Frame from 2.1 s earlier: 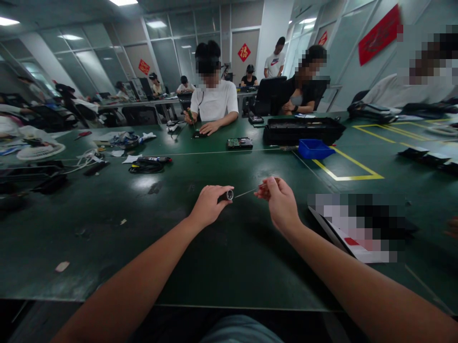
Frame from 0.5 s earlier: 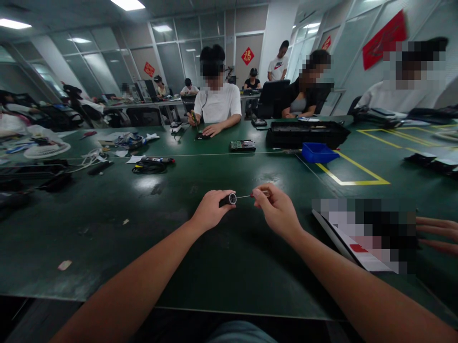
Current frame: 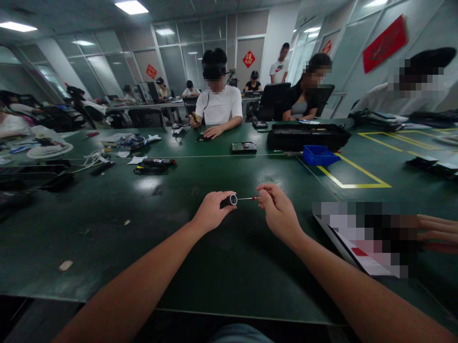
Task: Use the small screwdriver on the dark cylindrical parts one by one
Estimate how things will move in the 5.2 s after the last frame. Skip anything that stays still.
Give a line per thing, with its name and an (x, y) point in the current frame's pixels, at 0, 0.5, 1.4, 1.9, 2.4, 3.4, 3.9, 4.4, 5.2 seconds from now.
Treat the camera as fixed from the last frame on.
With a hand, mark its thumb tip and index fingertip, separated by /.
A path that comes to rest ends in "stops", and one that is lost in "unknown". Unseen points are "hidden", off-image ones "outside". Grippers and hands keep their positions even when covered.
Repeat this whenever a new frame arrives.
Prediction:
small red-handled screwdriver: (253, 198) (259, 195) (260, 189) stops
dark cylindrical part with silver rim: (230, 200) (230, 197) (233, 206) (233, 207) (197, 191) (51, 210) (42, 215) (92, 191) (228, 198)
left hand: (234, 206)/(236, 195) (234, 203)/(236, 192) (240, 210)/(241, 204) (240, 212)/(239, 209) (203, 178)/(201, 182) (58, 208)/(54, 200) (47, 215)/(43, 206) (103, 185)/(101, 176) (229, 202)/(234, 190)
right hand: (260, 190)/(255, 192) (271, 183)/(267, 190) (270, 183)/(266, 184) (271, 183)/(266, 185) (271, 183)/(265, 185) (268, 185)/(263, 187) stops

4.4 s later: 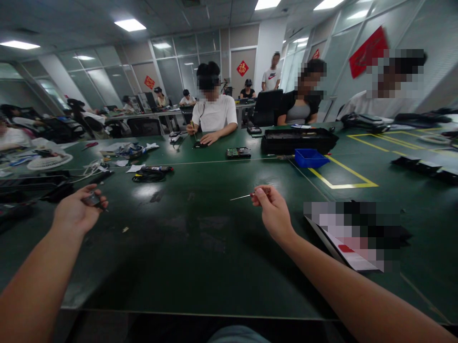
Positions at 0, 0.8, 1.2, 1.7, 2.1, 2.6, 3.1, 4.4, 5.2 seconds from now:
small red-handled screwdriver: (250, 195) (250, 194) (246, 208) (247, 200) (246, 199) (245, 201) (246, 203) (248, 198) (245, 201)
dark cylindrical part with silver rim: (92, 200) (222, 202) (223, 207) stops
left hand: (103, 194)/(101, 186) (223, 206)/(227, 194) (228, 213)/(230, 203) (229, 211)/(231, 199) stops
right hand: (257, 189)/(254, 191) (256, 188)/(253, 190) (246, 196)/(248, 205) (255, 191)/(252, 193) (250, 193)/(250, 197) (245, 198)/(249, 203) (251, 194)/(244, 199) (257, 189)/(253, 192) (246, 197)/(249, 203)

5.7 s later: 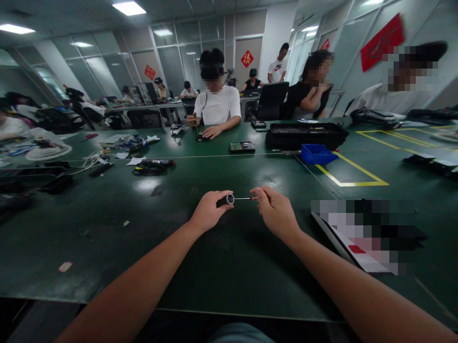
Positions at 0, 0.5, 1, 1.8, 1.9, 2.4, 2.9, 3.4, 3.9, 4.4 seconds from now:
small red-handled screwdriver: (250, 198) (251, 195) (255, 195) (252, 196) (252, 196) (254, 195) (257, 196) stops
dark cylindrical part with silver rim: (226, 200) (228, 201) (230, 200) (229, 200) (229, 199) (229, 202) (231, 203) (216, 193) (229, 201) (232, 200)
left hand: (232, 206)/(234, 193) (233, 206)/(235, 193) (235, 207)/(238, 195) (235, 205)/(236, 193) (235, 205)/(237, 193) (235, 207)/(236, 195) (236, 209)/(238, 198) (221, 187)/(222, 184) (238, 203)/(238, 203) (239, 202)/(237, 204)
right hand: (257, 189)/(249, 194) (258, 188)/(257, 190) (265, 184)/(262, 189) (259, 187)/(256, 191) (259, 187)/(256, 191) (263, 186)/(260, 191) stops

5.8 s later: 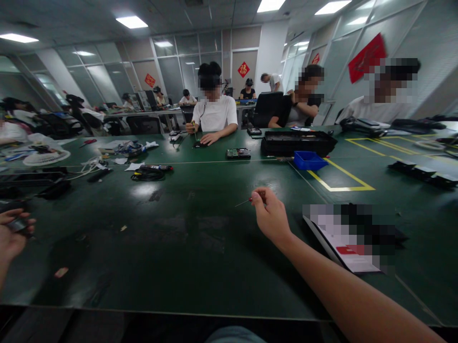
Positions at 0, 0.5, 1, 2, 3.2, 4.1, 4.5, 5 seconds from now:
right hand: (253, 193)/(251, 197) (253, 193)/(251, 197) (251, 194)/(249, 199) (247, 197)/(246, 204) (251, 193)/(250, 201) (244, 203)/(242, 201) (246, 202)/(240, 199) (251, 192)/(248, 195)

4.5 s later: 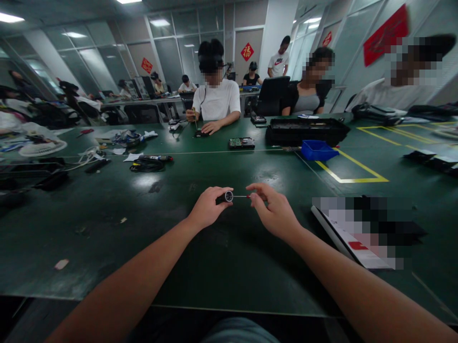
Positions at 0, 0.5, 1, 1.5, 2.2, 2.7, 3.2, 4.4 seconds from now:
dark cylindrical part with silver rim: (225, 197) (226, 197) (228, 198) (228, 198) (228, 198) (228, 200) (229, 200) (230, 206)
left hand: (231, 203)/(233, 190) (232, 201)/(234, 188) (233, 204)/(236, 192) (234, 204)/(237, 191) (233, 203)/(236, 190) (233, 206)/(236, 192) (233, 205)/(236, 193) (236, 211)/(237, 207)
right hand: (251, 194)/(245, 191) (258, 184)/(254, 186) (266, 180)/(262, 186) (259, 183)/(255, 188) (258, 184)/(254, 188) (263, 184)/(258, 188) (261, 184)/(259, 189) (255, 188)/(253, 189)

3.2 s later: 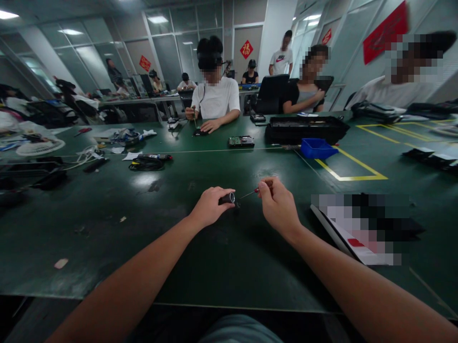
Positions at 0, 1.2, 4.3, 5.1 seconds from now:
dark cylindrical part with silver rim: (228, 198) (230, 205) hidden (188, 177)
left hand: (232, 204)/(235, 192) (236, 209)/(237, 206) unknown
right hand: (261, 182)/(258, 187) (255, 186)/(252, 187) stops

